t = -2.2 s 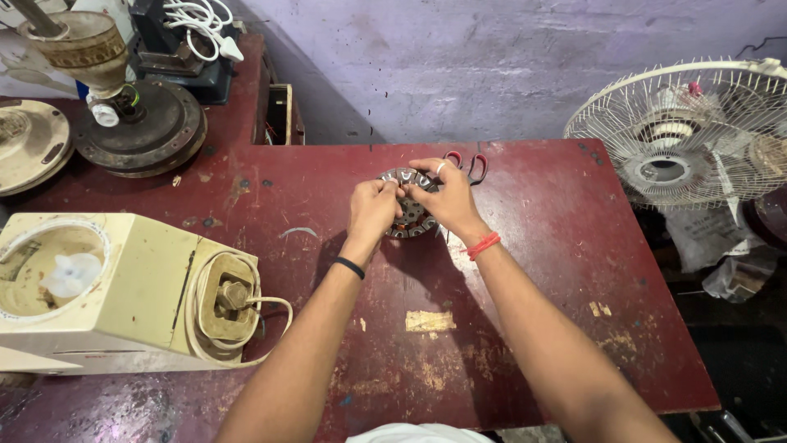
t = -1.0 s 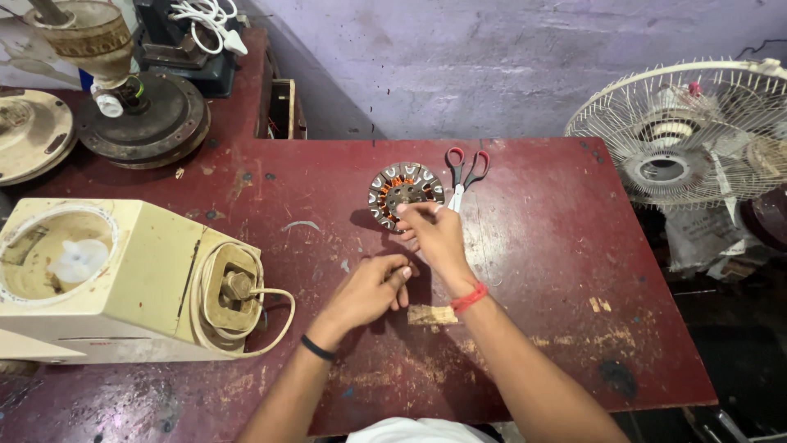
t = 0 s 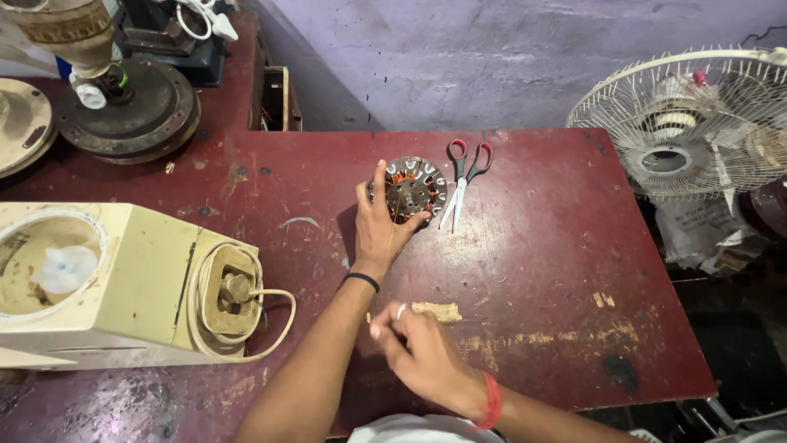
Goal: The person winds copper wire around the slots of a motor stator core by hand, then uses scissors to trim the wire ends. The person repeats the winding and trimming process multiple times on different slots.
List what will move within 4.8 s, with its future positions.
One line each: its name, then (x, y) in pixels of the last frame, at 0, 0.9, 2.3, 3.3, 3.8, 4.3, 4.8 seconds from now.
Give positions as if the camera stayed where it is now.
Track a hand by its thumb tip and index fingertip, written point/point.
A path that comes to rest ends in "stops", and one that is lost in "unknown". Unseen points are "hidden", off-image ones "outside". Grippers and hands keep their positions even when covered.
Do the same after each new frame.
left hand: (428, 217)/(379, 160) (426, 219)/(382, 161) (411, 221)/(379, 164) (343, 262)/(365, 253) (362, 206)/(378, 223) (404, 162)/(414, 184) (402, 160)/(408, 180)
right hand: (381, 329)/(383, 334) (388, 356)/(383, 358) (422, 259)/(420, 243) (413, 206)/(409, 197) (420, 186)/(421, 180) (425, 176)/(426, 149) (424, 174)/(422, 148)

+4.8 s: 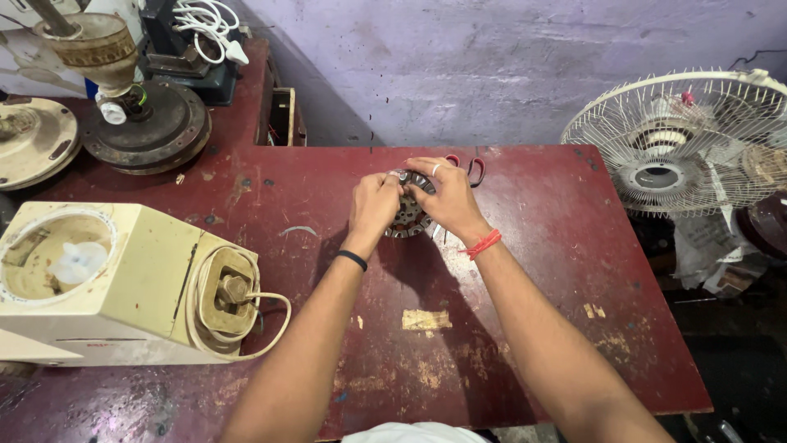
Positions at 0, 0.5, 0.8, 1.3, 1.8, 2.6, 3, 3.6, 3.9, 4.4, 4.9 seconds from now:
thin copper wire strand: hidden hidden hidden hidden hidden (385, 306) hidden hidden hidden (391, 263) (391, 263)
left hand: (391, 174)/(397, 193) (389, 178)/(397, 190) (390, 183)/(399, 197) (389, 207)/(400, 215) (395, 214)/(402, 209) (393, 233)/(404, 234) (374, 305)/(386, 304) (387, 202)/(374, 170) (398, 203)/(393, 185) (403, 207)/(397, 190) (384, 196)/(387, 183)
right hand: (411, 188)/(409, 163) (408, 188)/(401, 168) (407, 191)/(394, 176) (404, 198)/(397, 181) (408, 200)/(402, 180) (406, 200)/(409, 182) (405, 201)/(408, 183) (406, 204)/(407, 185) (405, 201)/(407, 187) (409, 205)/(412, 195) (417, 182)/(427, 168)

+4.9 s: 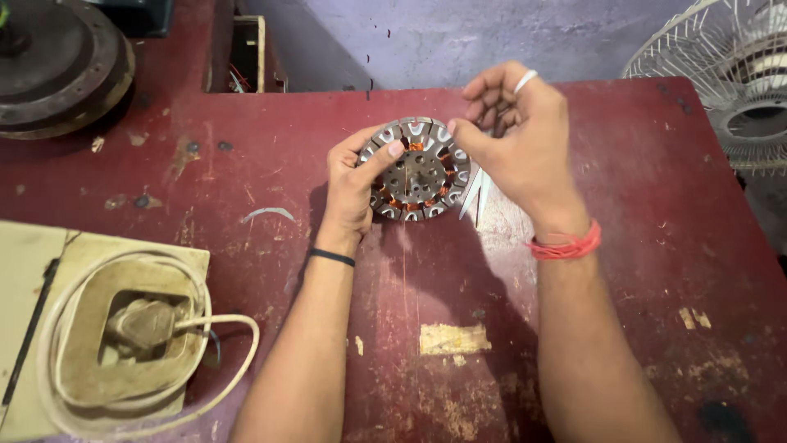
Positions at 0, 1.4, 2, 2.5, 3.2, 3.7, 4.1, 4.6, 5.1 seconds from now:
thin copper wire strand: (405, 246) (394, 259) (383, 198) (367, 243) (405, 229) (435, 219) (460, 228) (459, 209) (434, 198)
left hand: (398, 146)/(401, 129) (389, 140)/(399, 127) (402, 139)/(402, 128) (398, 139)/(402, 130) (400, 142)/(399, 133) (381, 156)/(392, 128) (392, 163)/(405, 146) (402, 161)/(414, 146) (418, 155)/(416, 143)
right hand: (451, 117)/(465, 94) (418, 190)/(397, 172) (398, 254)/(364, 239) (389, 195)/(396, 198) (437, 192)/(405, 178) (453, 205)/(438, 191) (465, 137)/(457, 121) (453, 99)/(445, 85) (438, 113)/(430, 81)

